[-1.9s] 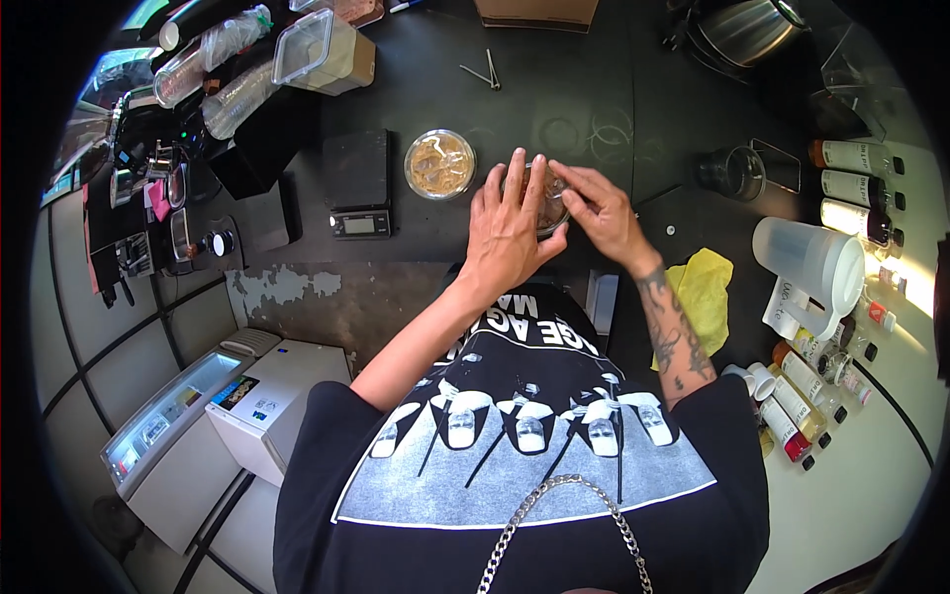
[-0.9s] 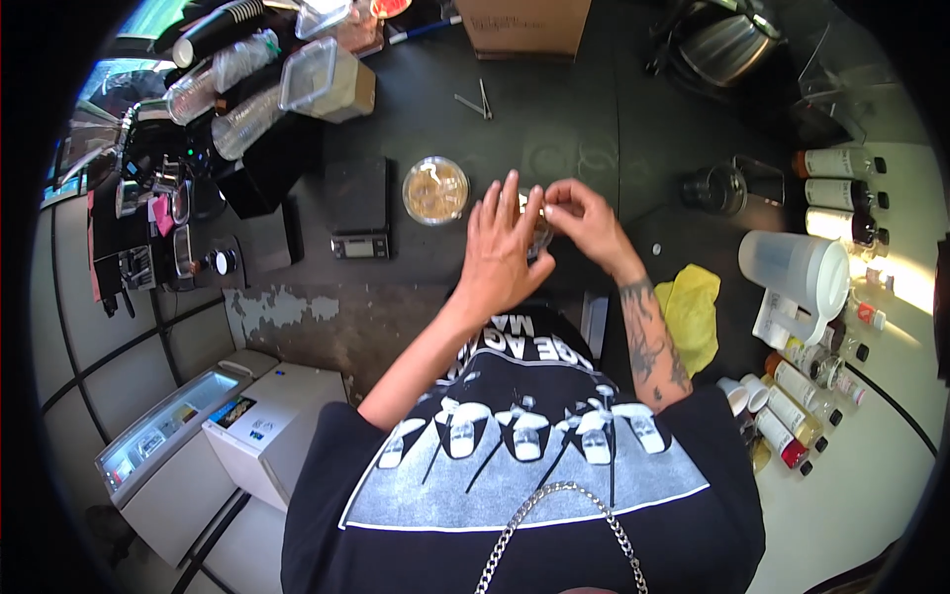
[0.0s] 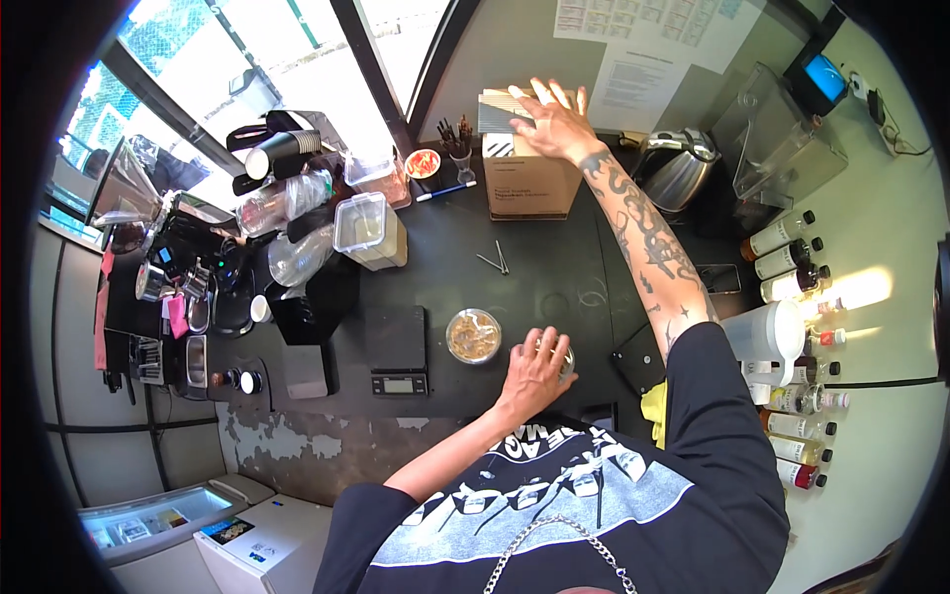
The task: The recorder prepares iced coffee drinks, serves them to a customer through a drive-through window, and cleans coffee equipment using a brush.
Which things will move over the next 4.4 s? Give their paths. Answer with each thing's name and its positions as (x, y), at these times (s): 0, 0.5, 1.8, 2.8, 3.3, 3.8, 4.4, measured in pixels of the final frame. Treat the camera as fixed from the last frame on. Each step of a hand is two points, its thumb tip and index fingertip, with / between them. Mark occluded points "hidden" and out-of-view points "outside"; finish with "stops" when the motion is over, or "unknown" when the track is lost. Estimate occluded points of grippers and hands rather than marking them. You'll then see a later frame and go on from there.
left hand: (571, 377)/(562, 336) (563, 375)/(572, 338) (558, 376)/(524, 316) (559, 364)/(540, 306) (555, 378)/(531, 320) (551, 381)/(534, 323) (502, 354)/(482, 309)
right hand: (505, 130)/(528, 84) (453, 132)/(464, 106) (576, 339)/(576, 324) (567, 337)/(562, 314) (557, 357)/(562, 320) (557, 356)/(568, 329) (498, 333)/(496, 307)

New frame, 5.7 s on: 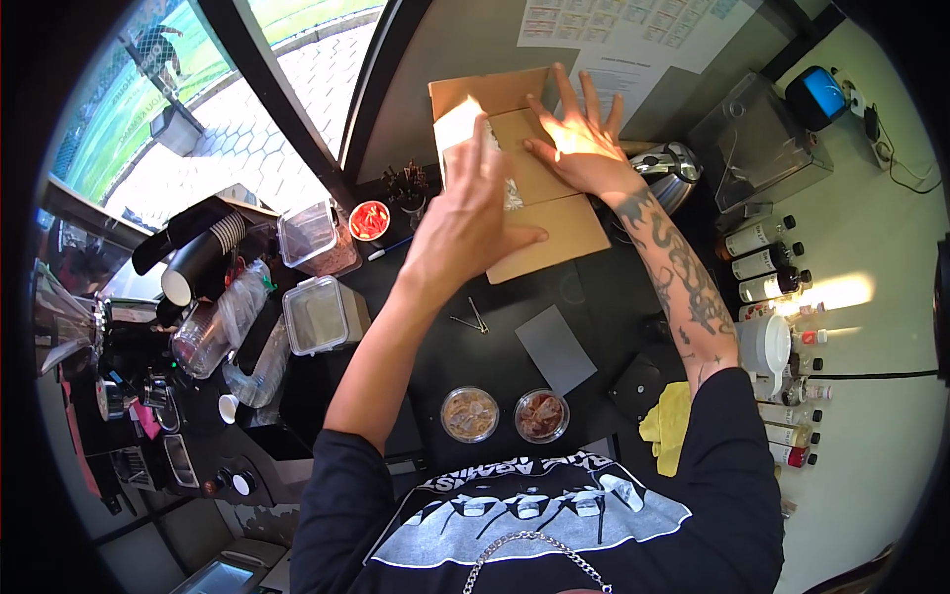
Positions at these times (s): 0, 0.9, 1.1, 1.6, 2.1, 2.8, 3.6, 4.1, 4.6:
lidded cup of milky iced coffee: (469, 414) (469, 414) (469, 414) (469, 414) (469, 414) (469, 414) (470, 408) (425, 521) outside
lidded cup of dark iced coffee: (542, 416) (542, 416) (542, 416) (542, 416) (542, 416) (542, 416) (535, 399) (498, 456) outside
cardboard straw box: (522, 181) (512, 191) (514, 186) (516, 187) (505, 194) stops
pair of paper-wrapped straws: hidden hidden hidden (555, 88) (600, 385) (603, 352) (562, 388) (520, 417) (312, 576)
single paper-wrapped straw: hidden hidden hidden hidden (580, 320) (537, 349) (402, 289) (402, 289) hidden
left hand: (531, 228)/(497, 168) (496, 226)/(441, 164) (499, 225)/(442, 162) (504, 189)/(440, 120) (561, 398)/(574, 362) (561, 410)/(557, 399) (486, 407)/(431, 378) (456, 506)/(391, 490) outside
right hand: (529, 145)/(529, 99) (498, 171)/(499, 161) (493, 187)/(500, 169) outside/(597, 1) (701, 268)/(648, 256) (592, 357)/(568, 357) (525, 420)/(541, 373) (493, 461)/(499, 415) outside/(308, 575)

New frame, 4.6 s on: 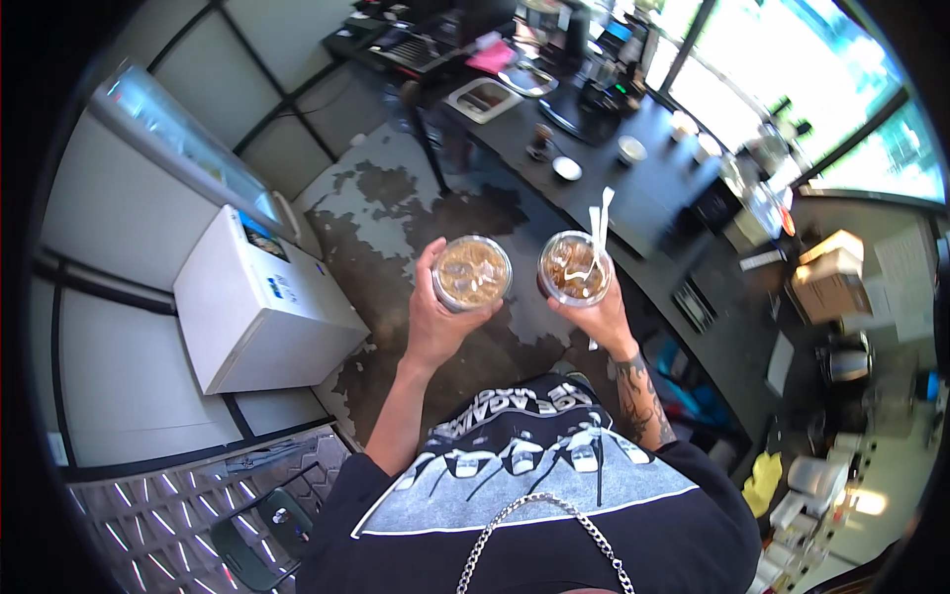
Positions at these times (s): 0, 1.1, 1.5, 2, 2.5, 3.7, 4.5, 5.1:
lidded cup of milky iced coffee: (472, 273) (260, 86) (294, 9) outside outside outside stops
lidded cup of dark iced coffee: (574, 269) (291, 64) (321, 3) outside outside outside stops
pair of paper-wrapped straws: (598, 260) (311, 58) (346, 2) outside outside (481, 14) stops
left hand: (497, 306)/(446, 244) (274, 101)/(255, 92) (302, 25)/(300, 10) outside outside outside (455, 3)/outside (454, 6)/(456, 1)
right hand: (552, 302)/(574, 257) (293, 91)/(301, 71) (322, 27)/(336, 6) outside outside (468, 7)/(490, 7) (492, 13)/(501, 14) (489, 13)/(496, 10)

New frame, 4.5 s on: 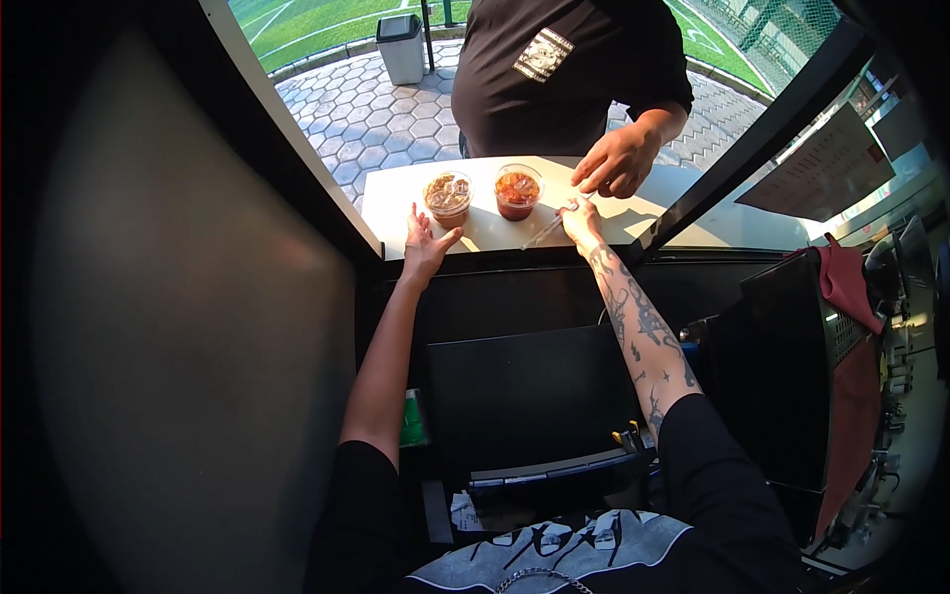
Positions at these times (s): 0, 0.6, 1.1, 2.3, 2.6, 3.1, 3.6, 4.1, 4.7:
single paper-wrapped straw: hidden hidden hidden hidden hidden hidden (894, 358) (858, 296) (917, 316)
left hand: (470, 228)/(417, 200) (461, 231)/(416, 206) (461, 234)/(415, 208) outside (781, 577)/(786, 566) (833, 542)/(826, 540) (867, 428)/(867, 417) (839, 301)/(841, 295) (894, 326)/(899, 314)
right hand: (560, 207)/(566, 196) (546, 206)/(551, 192) (549, 212)/(553, 202) outside (768, 582)/(763, 574) (828, 536)/(831, 521) (848, 466)/(849, 454) (871, 405)/(868, 397) (904, 315)/(901, 308)

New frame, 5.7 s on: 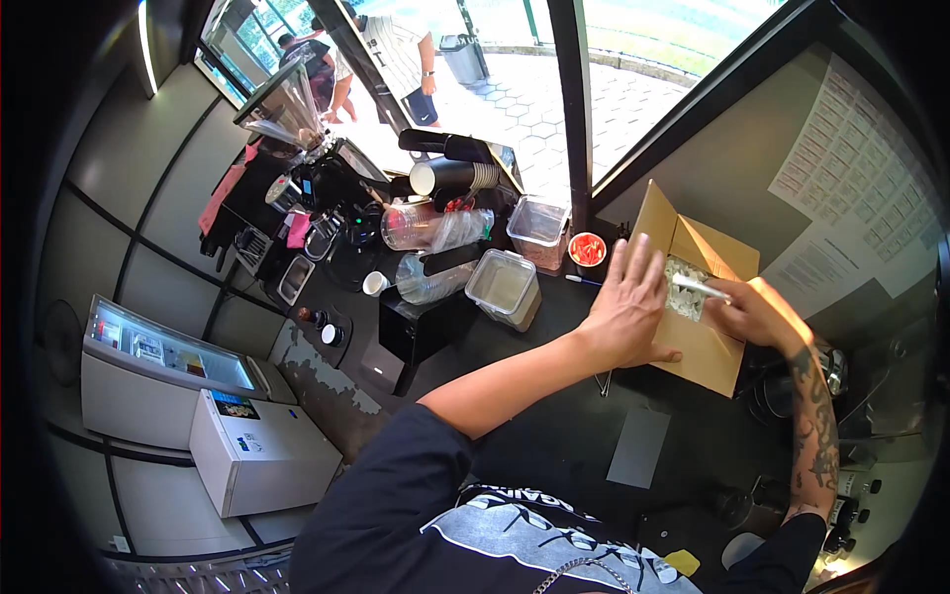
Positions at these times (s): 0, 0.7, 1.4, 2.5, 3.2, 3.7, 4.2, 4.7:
cardboard straw box: (684, 297) (691, 301) (693, 299) (689, 296) (692, 295) (720, 288) (717, 289) (710, 267)
single paper-wrapped straw: (712, 293) (801, 314) (741, 279) (693, 278) hidden hidden hidden hidden
left hand: (675, 353)/(655, 267) (671, 355)/(677, 281) (677, 357)/(677, 285) (676, 358)/(676, 286) (673, 352)/(669, 268) (692, 382)/(725, 311) (694, 373)/(701, 329) (692, 338)/(695, 294)
right hand: (720, 300)/(714, 286) (770, 313)/(771, 310) (757, 284)/(755, 283) (702, 279)/(707, 275) (710, 284)/(708, 274) (754, 239)/(756, 214) (761, 252)/(757, 237) (748, 205)/(745, 206)

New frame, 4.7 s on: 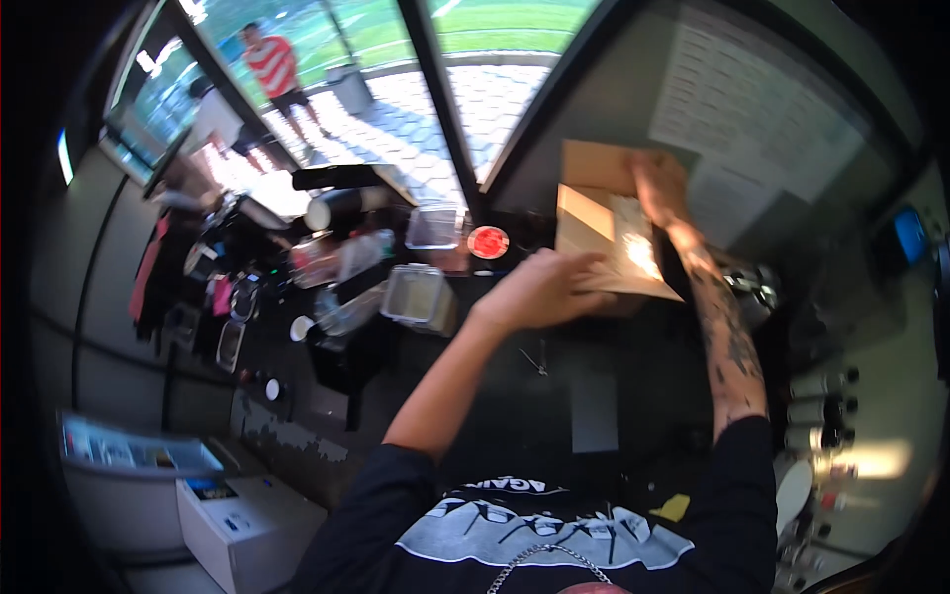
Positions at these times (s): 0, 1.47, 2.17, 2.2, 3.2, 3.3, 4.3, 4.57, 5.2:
gray rectangular sheet: (594, 411) (592, 428) (609, 217) (615, 215) (610, 223) (610, 223) hidden hidden hidden
cardboard straw box: (615, 230) (618, 254) (611, 262) stops
metal nail clipper: (536, 359) (536, 359) (536, 359) (536, 359) (527, 419) (518, 432) (420, 519) (420, 576) outside
left hand: (611, 301)/(603, 259) (615, 278)/(582, 212) (573, 258)/(562, 236) (573, 255)/(558, 230) (523, 409)/(527, 404) (513, 421)/(516, 417) (420, 524)/(432, 516) (419, 556)/(441, 538) outside
right hand: (641, 162)/(639, 165) (611, 419)/(621, 404) (634, 215)/(643, 215) (637, 216)/(652, 214) (546, 427)/(541, 409) (531, 443)/(528, 427) (451, 519)/(453, 507) (452, 576)/(463, 568) outside

